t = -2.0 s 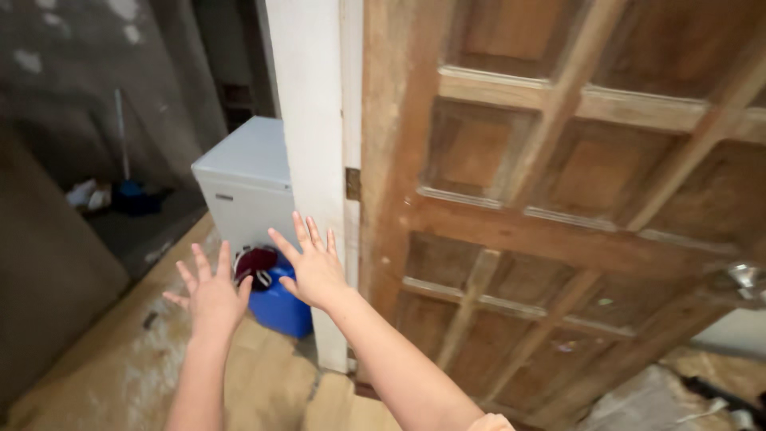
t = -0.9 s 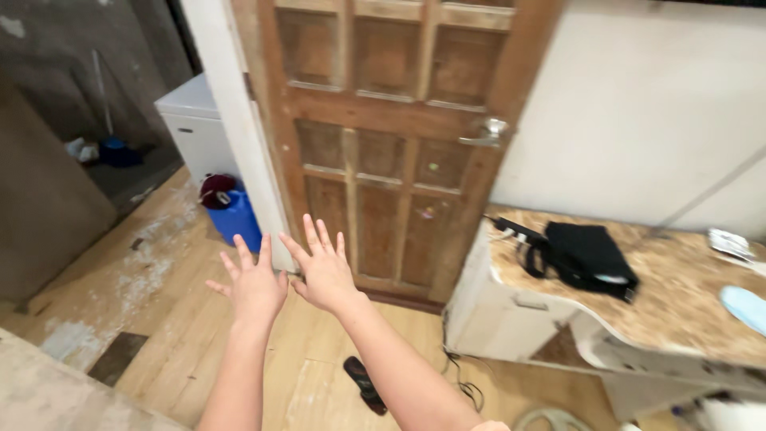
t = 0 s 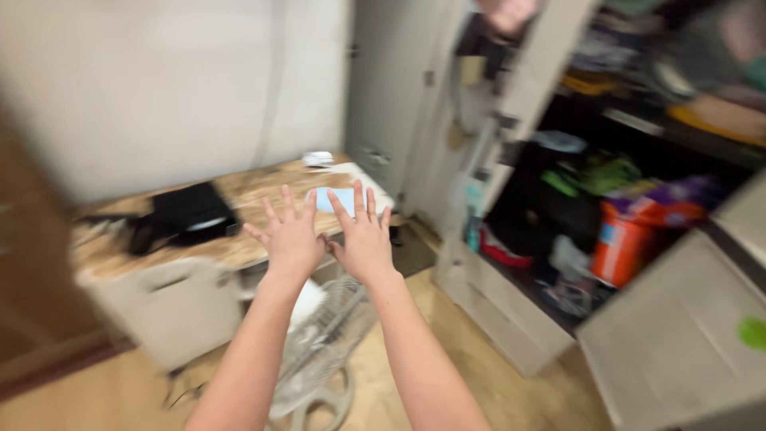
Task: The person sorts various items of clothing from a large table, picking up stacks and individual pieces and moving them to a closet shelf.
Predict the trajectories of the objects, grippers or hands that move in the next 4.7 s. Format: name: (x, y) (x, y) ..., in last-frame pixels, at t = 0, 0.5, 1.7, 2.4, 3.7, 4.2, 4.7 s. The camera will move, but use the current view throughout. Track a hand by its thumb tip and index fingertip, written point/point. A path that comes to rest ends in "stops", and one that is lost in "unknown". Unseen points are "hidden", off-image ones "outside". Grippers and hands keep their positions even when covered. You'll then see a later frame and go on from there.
left hand: (324, 239)/(313, 191) (493, 199)/(497, 161) (508, 176)/(495, 147) (531, 159)/(523, 131) (630, 133)/(641, 101) (655, 113)/(667, 81) (664, 113)/(673, 87)
right hand: (330, 246)/(329, 193) (505, 203)/(520, 160) (550, 166)/(559, 130) (562, 152)/(572, 117) (655, 131)/(663, 99) (685, 117)/(703, 84) (690, 121)/(704, 93)

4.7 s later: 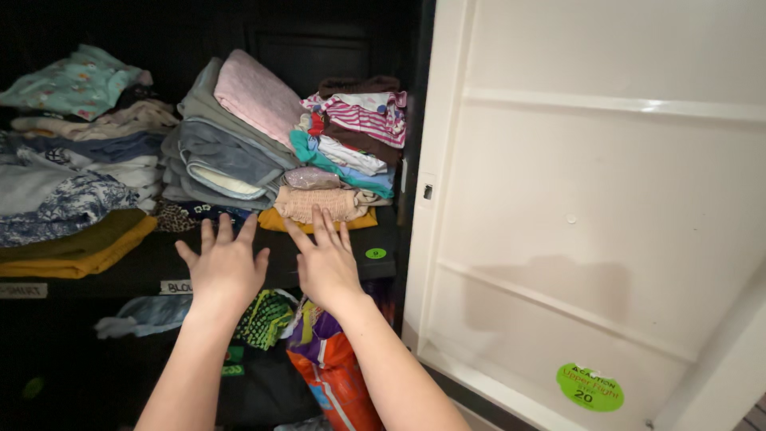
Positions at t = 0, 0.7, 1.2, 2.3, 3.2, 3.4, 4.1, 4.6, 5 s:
stack of folded multicolored clothes: (353, 141) (353, 141) (353, 141) (353, 141) (353, 141) (353, 141) (352, 128) (354, 112) (353, 111)
left hand: (265, 254)/(248, 214) (286, 246)/(283, 218) (288, 269)/(283, 245) (301, 189)/(313, 170) (297, 158)/(310, 112) (308, 142)/(361, 119) (316, 154)/(366, 99) (322, 122)/(351, 69) (323, 125)/(349, 69)
right hand: (302, 259)/(288, 217) (323, 251)/(317, 212) (323, 269)/(316, 230) (352, 230)/(351, 203) (352, 227)/(353, 201) (355, 218)/(356, 193) (352, 196)/(354, 187) (388, 188)/(388, 183) (383, 165)/(382, 167)

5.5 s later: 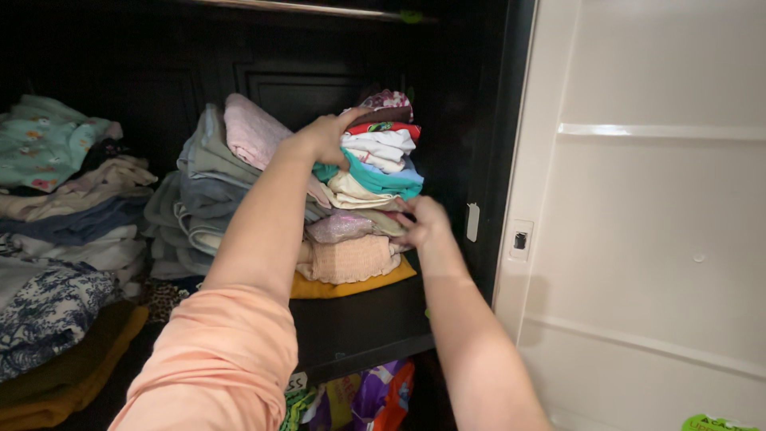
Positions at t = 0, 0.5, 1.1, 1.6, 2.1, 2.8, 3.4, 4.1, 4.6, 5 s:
stack of folded multicolored clothes: (377, 151) (378, 156) (378, 155) (379, 153) (389, 137) (463, 166) hidden hidden hidden hidden
pink and white striped shirt: (385, 101) (385, 101) (388, 106) (387, 105) (395, 90) (445, 88) hidden hidden hidden hidden
left hand: (343, 173)/(368, 110) (346, 177)/(373, 113) (345, 178)/(373, 113) (348, 177)/(369, 113) (360, 172)/(394, 104) (385, 273)/(502, 129) unknown
right hand: (409, 202)/(404, 197) (404, 208)/(399, 212) (395, 185)/(389, 194) (400, 197)/(395, 188) (412, 171)/(392, 147) (387, 232)/(337, 190) unknown

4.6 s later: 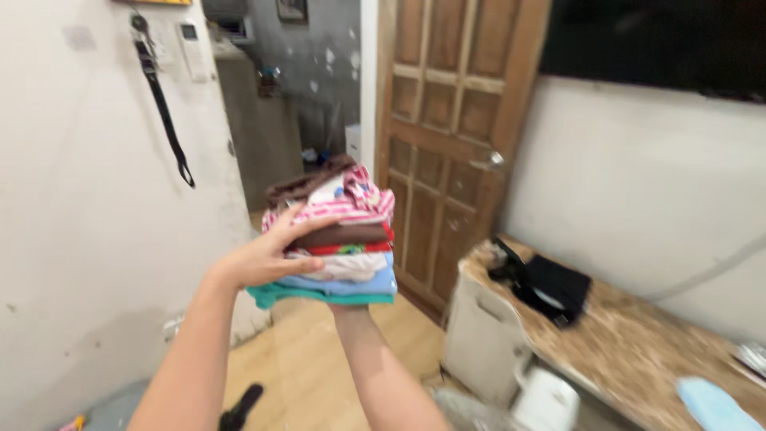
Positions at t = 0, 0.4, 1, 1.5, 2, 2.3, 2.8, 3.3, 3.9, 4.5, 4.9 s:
stack of folded multicolored clothes: (335, 237) (310, 202) (312, 165) (284, 130) (263, 114) (242, 110) (186, 113) (134, 108) (73, 88) (25, 78) outside
pink and white striped shirt: (341, 202) (319, 174) (312, 145) (280, 114) (258, 100) (237, 96) (180, 101) (128, 98) (65, 72) (22, 65) outside
left hand: (320, 277)/(334, 215) (223, 163)/(238, 177) (279, 157)/(297, 170) (259, 120)/(275, 122) (231, 107)/(245, 106) (223, 100)/(232, 106) (180, 101)/(186, 106) (145, 91)/(151, 95) (86, 78)/(91, 82) (1, 71)/(7, 74) outside
right hand: (358, 219)/(329, 207) (330, 201)/(309, 196) (342, 140)/(326, 140) (296, 108)/(298, 104) (276, 98)/(275, 100) (254, 96)/(251, 96) (197, 100)/(193, 101) (147, 97)/(142, 97) (80, 78)/(76, 77) (44, 66)/(45, 67) (2, 67)/(7, 68)

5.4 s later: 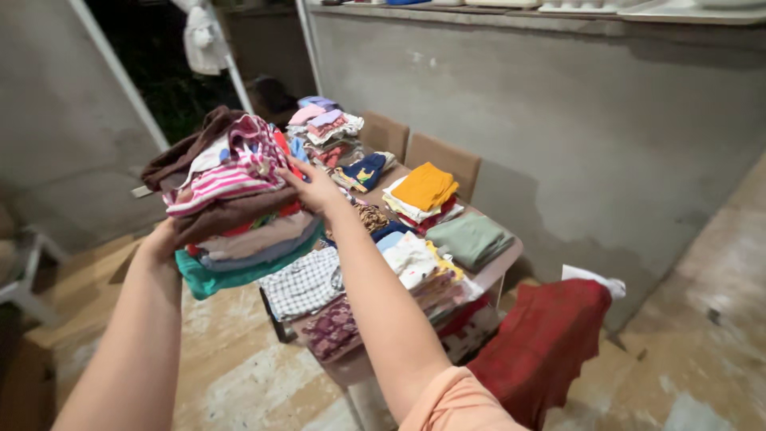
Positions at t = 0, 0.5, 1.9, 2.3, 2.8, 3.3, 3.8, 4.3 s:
stack of folded multicolored clothes: (239, 206) (205, 175) (261, 214) (250, 208) (261, 216) stops
pink and white striped shirt: (230, 168) (188, 143) (247, 189) (237, 186) (246, 194) (240, 201) (204, 179) (204, 179)
left hand: (197, 198)/(210, 188) (184, 174)/(199, 168) (258, 195)/(271, 205) (248, 194)/(260, 199) (254, 198)/(272, 193) (242, 202)/(263, 191) (237, 179)/(246, 177) (236, 177)/(245, 175)
right hand: (278, 170)/(284, 156) (230, 162)/(242, 155) (268, 209)/(283, 202) (252, 205)/(267, 200) (271, 218)/(283, 219) (271, 222)/(283, 219) (237, 191)/(243, 194) (249, 186)/(253, 176)

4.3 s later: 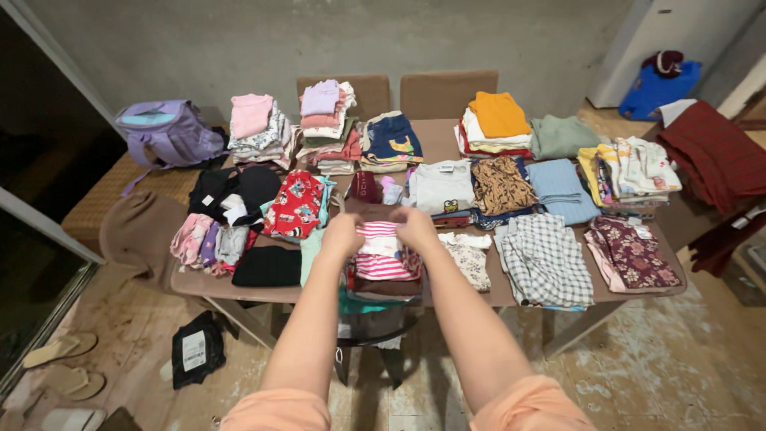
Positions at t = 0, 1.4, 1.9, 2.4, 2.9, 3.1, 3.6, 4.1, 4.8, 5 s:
pink and white striped shirt: (382, 251) (386, 247) (388, 236) (389, 238) (389, 238) (385, 235) (384, 228) (384, 224) (391, 211) (413, 194)
left hand: (356, 232)/(361, 222) (373, 249)/(380, 243) (362, 227)/(367, 211) (361, 234)/(374, 205) (370, 238)/(372, 223) (368, 248)/(367, 232) (368, 240)/(363, 228) (355, 237)/(349, 234) (386, 204)/(394, 198) (406, 187)/(414, 181)
right hand: (401, 225)/(390, 210) (412, 248)/(407, 241) (408, 219)/(405, 211) (417, 243)/(404, 225) (410, 221)/(406, 198) (395, 250)/(397, 227) (393, 262)/(373, 243) (393, 245)/(389, 241) (407, 220)/(402, 211) (445, 199)/(446, 206)

